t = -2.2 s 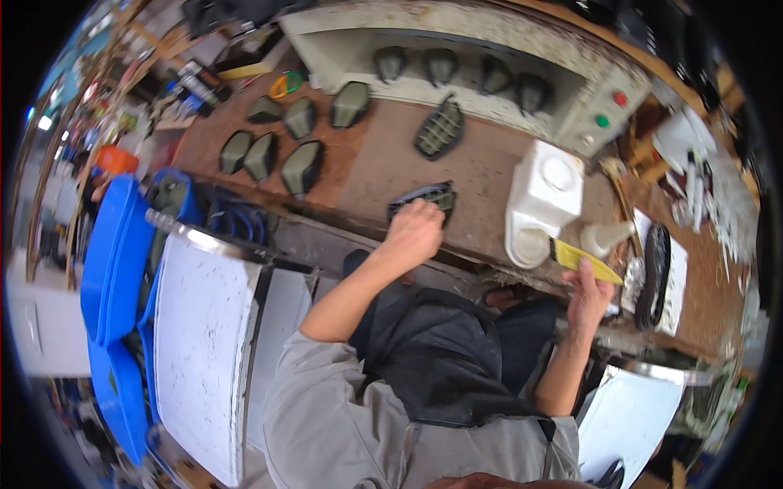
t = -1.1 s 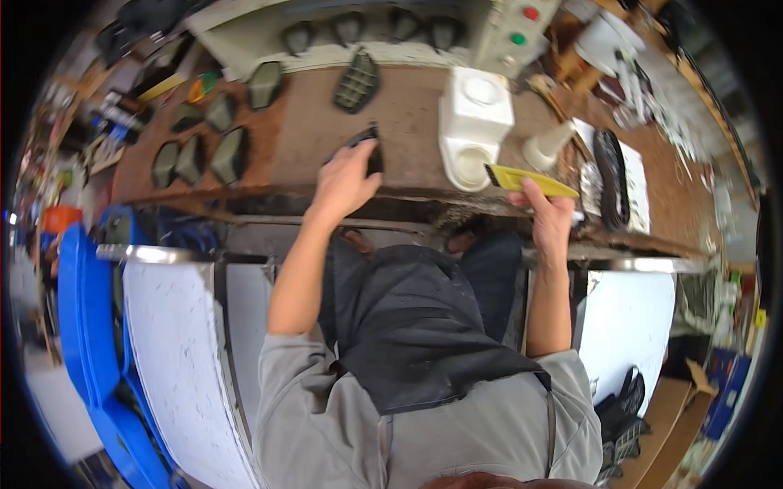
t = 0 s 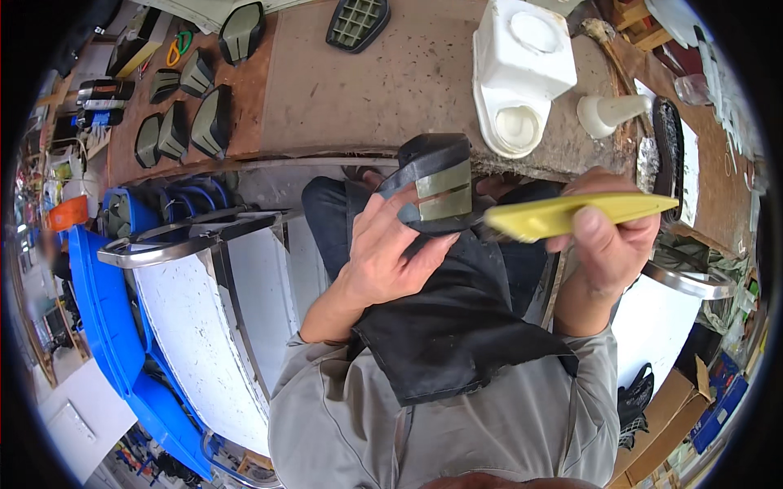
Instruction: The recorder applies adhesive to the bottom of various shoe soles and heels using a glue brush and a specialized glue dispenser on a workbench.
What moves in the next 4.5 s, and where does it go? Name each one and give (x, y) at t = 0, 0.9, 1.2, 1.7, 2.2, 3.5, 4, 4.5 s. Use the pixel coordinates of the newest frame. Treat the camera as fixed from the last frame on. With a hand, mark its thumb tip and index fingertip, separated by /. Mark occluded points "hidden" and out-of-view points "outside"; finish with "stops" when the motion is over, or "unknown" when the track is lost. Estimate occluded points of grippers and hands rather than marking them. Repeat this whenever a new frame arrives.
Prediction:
black and olive shoe heel: (431, 183) (443, 252) (451, 279) (427, 283) (458, 281) (378, 182) (389, 164) (425, 187)
yellow glue brush: (575, 214) (508, 448) (562, 411) (575, 384) (571, 432) (568, 152) (556, 146) (547, 229)
left hand: (443, 233)/(439, 205) (456, 303)/(455, 284) (472, 321)/(477, 307) (473, 351)/(453, 303) (463, 334)/(467, 325) (327, 218)/(336, 159) (328, 166)/(367, 132) (343, 211)/(393, 142)
right hand: (573, 213)/(569, 193) (514, 443)/(516, 432) (540, 426)/(548, 402) (578, 404)/(586, 380) (545, 451)/(569, 413) (558, 147)/(554, 141) (546, 140)/(539, 139) (541, 242)/(536, 222)

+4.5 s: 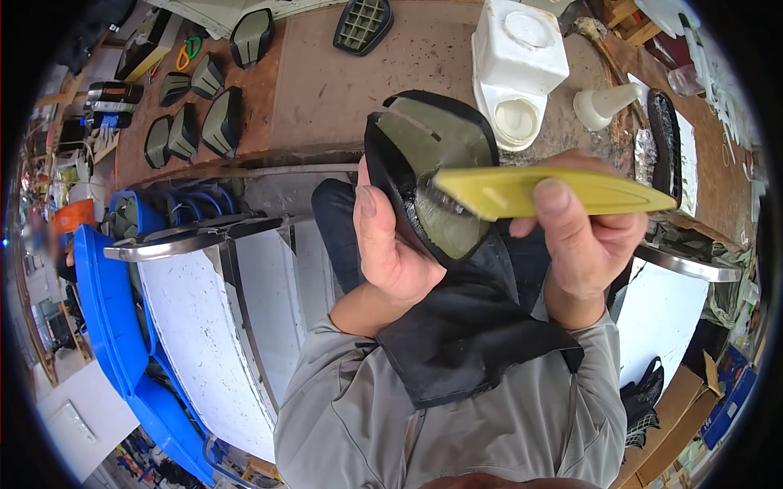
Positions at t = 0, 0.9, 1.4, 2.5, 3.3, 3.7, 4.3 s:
black and olive shoe heel: (431, 165) (460, 311) (462, 306) (436, 308) (370, 197) (384, 183) (418, 170)
yellow glue brush: (547, 193) (535, 433) (525, 446) (574, 275) (486, 272) (565, 147) (559, 147)
left hand: (354, 187)/(400, 125) (377, 232)/(463, 236) (382, 226)/(454, 233) (346, 285)/(433, 238) (401, 290)/(376, 177) (401, 244)/(382, 169) (449, 232)/(429, 162)
right hand: (542, 203)/(536, 189) (517, 440)/(527, 424) (513, 444)/(514, 432) (581, 250)/(549, 253) (479, 216)/(459, 257) (556, 145)/(551, 137) (549, 142)/(545, 143)

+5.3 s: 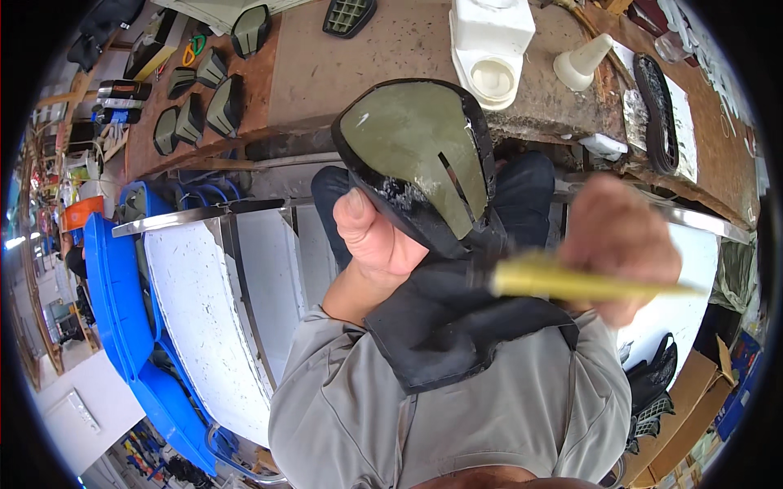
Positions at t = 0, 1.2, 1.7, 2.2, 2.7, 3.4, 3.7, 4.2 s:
black and olive shoe heel: (414, 161) outside (410, 12) (398, 26) (400, 126) (428, 174) (410, 204) (303, 161)
yellow glue brush: (585, 281) (598, 76) (528, 19) (578, 19) (524, 132) (552, 324) (645, 216) (611, 168)
left hand: (328, 231)/(394, 119) (418, 20)/outside (390, 43)/(392, 9) (363, 63)/(385, 18) (361, 224)/(406, 97) (315, 171)/(367, 128) (305, 214)/(369, 163) (281, 184)/(298, 148)
right hand: (567, 322)/(576, 275) (599, 67)/(594, 57) (515, 9)/(513, 7) (583, 16)/(574, 9) (495, 159)/(499, 116) (541, 332)/(549, 296) (647, 226)/(634, 177) (623, 143)/(610, 132)

